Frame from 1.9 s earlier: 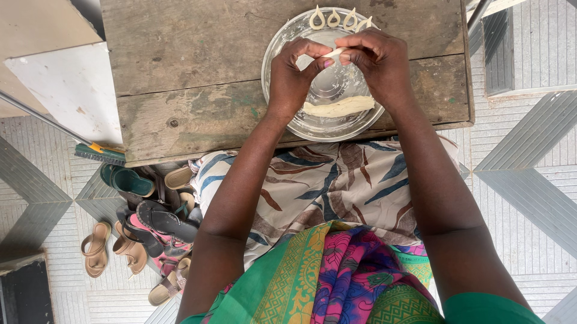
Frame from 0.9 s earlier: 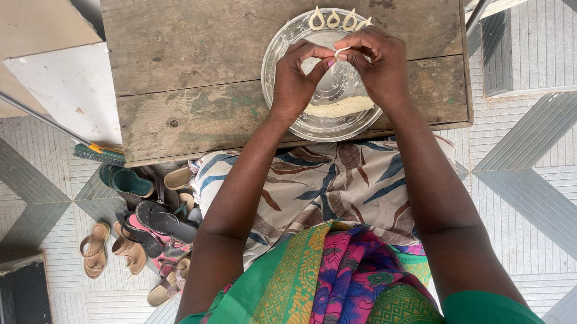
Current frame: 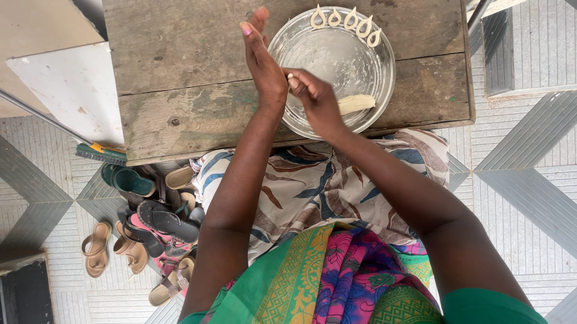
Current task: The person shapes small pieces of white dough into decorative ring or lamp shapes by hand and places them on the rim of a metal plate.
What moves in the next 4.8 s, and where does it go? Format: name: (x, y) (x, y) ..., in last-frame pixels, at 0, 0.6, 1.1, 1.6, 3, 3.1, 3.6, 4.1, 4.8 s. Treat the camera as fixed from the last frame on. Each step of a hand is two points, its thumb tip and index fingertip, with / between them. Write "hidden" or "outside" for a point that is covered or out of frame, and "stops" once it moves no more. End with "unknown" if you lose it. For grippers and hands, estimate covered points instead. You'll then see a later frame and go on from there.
small piece of white dough: (291, 79) (303, 80) (320, 73) (338, 66) (310, 85) (308, 86) (312, 83) (315, 80) (331, 53)
left hand: (250, 34)/(261, 14) (269, 51)/(286, 24) (305, 73)/(326, 55) (321, 61)/(317, 30) (299, 19)/outside (275, 17)/outside (359, 53)/(324, 22) (283, 25)/outside (323, 53)/(321, 48)
right hand: (292, 80)/(281, 73) (324, 77)/(300, 58) (340, 49)/(339, 12) (354, 45)/(330, 23) (333, 55)/(285, 48) (340, 47)/(285, 47) (369, 40)/(316, 20) (351, 41)/(292, 37) (381, 20)/(336, 19)

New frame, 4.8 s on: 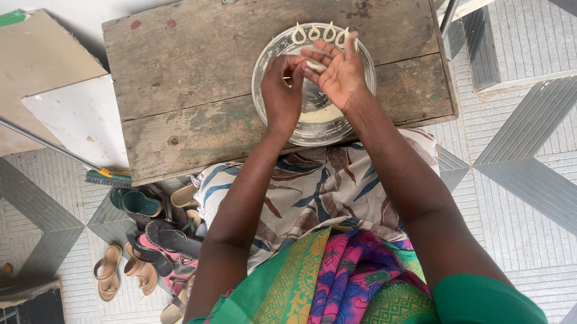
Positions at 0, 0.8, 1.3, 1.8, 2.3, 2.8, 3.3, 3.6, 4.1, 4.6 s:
small piece of white dough: (315, 66) (295, 56) (299, 49) (301, 59) (298, 62) (300, 63) (299, 63) (300, 63) (301, 68) (306, 65)
left hand: (306, 67)/(303, 62) (288, 55)/(285, 50) (281, 52)/(281, 42) (283, 52)/(279, 49) (285, 52)/(281, 46) (293, 54)/(286, 48) (295, 57)/(289, 50) (296, 58)/(290, 51) (300, 62)/(291, 48) (306, 66)/(299, 48)
right hand: (359, 33)/(318, 35) (304, 64)/(307, 59) (317, 50)/(308, 43) (313, 54)/(306, 42) (311, 52)/(308, 51) (308, 54)/(308, 51) (306, 56)/(306, 54) (305, 57)/(306, 54) (304, 63)/(301, 53) (308, 57)/(307, 50)

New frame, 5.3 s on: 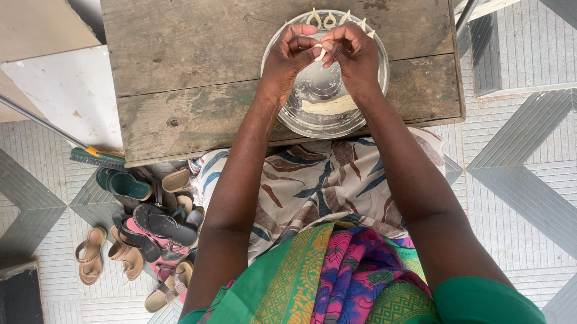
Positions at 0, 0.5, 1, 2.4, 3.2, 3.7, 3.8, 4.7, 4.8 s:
left hand: (320, 52)/(312, 32) (308, 45)/(304, 29) (315, 57)/(317, 37) (318, 50)/(312, 28) (322, 52)/(316, 29) (322, 52)/(315, 27) (323, 51)/(316, 27) (328, 49)/(317, 21) (328, 49)/(318, 21)
right hand: (325, 42)/(326, 41) (328, 43)/(319, 33) (327, 61)/(321, 48) (333, 46)/(327, 36) (335, 43)/(333, 42) (337, 39)/(331, 28) (335, 40)/(330, 31) (336, 37)/(335, 35) (336, 37)/(334, 35)

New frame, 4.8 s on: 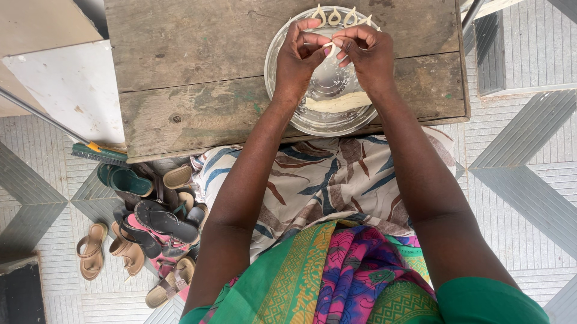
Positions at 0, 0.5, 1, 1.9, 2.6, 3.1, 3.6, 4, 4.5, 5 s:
small piece of white dough: (331, 50) (329, 45) (330, 50) (333, 43) (372, 43) (374, 39) stops
left hand: (328, 50)/(318, 23) (326, 48)/(314, 22) (322, 46)/(317, 27) (318, 45)/(320, 37) (315, 38)/(323, 36) (313, 34)/(322, 30) (310, 33)/(321, 28) (309, 33)/(321, 27) (310, 31)/(323, 28) (305, 31)/(317, 27)
right hand: (337, 39)/(335, 36) (344, 32)/(337, 27) (337, 42)/(334, 36) (339, 38)/(335, 34) (376, 39)/(376, 34) (382, 35)/(379, 29) (390, 28)/(383, 26) (394, 25)/(387, 25) (395, 21)/(389, 21) (397, 26)/(389, 20)

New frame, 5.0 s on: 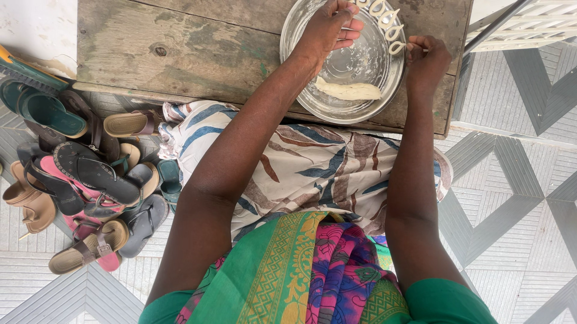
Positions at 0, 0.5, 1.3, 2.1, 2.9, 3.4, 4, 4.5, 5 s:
small piece of white dough: (397, 48) (394, 43) (368, 53) stops
left hand: (349, 9)/(356, 11) (355, 28)/(358, 24) (366, 52)/(369, 38) (368, 55)/(369, 35) (364, 52)/(365, 30) stops
right hand: (418, 47)/(414, 38) (402, 42)/(405, 40) (382, 44)/(379, 38) (379, 46)/(377, 45) (393, 43)/(389, 33) (379, 54)/(378, 43) (377, 52)/(377, 45) (379, 49)/(377, 47) (381, 47)/(379, 46)

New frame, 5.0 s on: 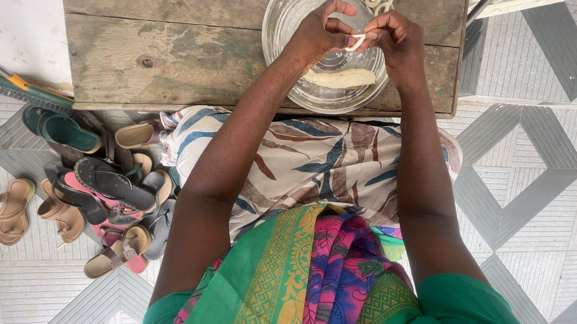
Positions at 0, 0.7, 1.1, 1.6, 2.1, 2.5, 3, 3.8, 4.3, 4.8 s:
small piece of white dough: (356, 42) (353, 40) (352, 41) (388, 24) (387, 23) stops
left hand: (354, 42)/(351, 14) (354, 41)/(350, 7) (353, 42)/(348, 9) (347, 24)/(343, 7) (344, 14)/(343, 4) (341, 11)/(341, 2) (266, 15)/(267, 11) (241, 133)/(234, 144) (250, 139)/(243, 145) (244, 145)/(238, 150)
right hand: (369, 30)/(367, 29) (365, 31)/(362, 29) (364, 32)/(362, 30) (396, 19)/(397, 16) (401, 19)/(400, 18) (409, 15)/(405, 11) (418, 20)/(415, 7) (355, 48)/(352, 37) (335, 46)/(333, 35) (326, 48)/(324, 40)

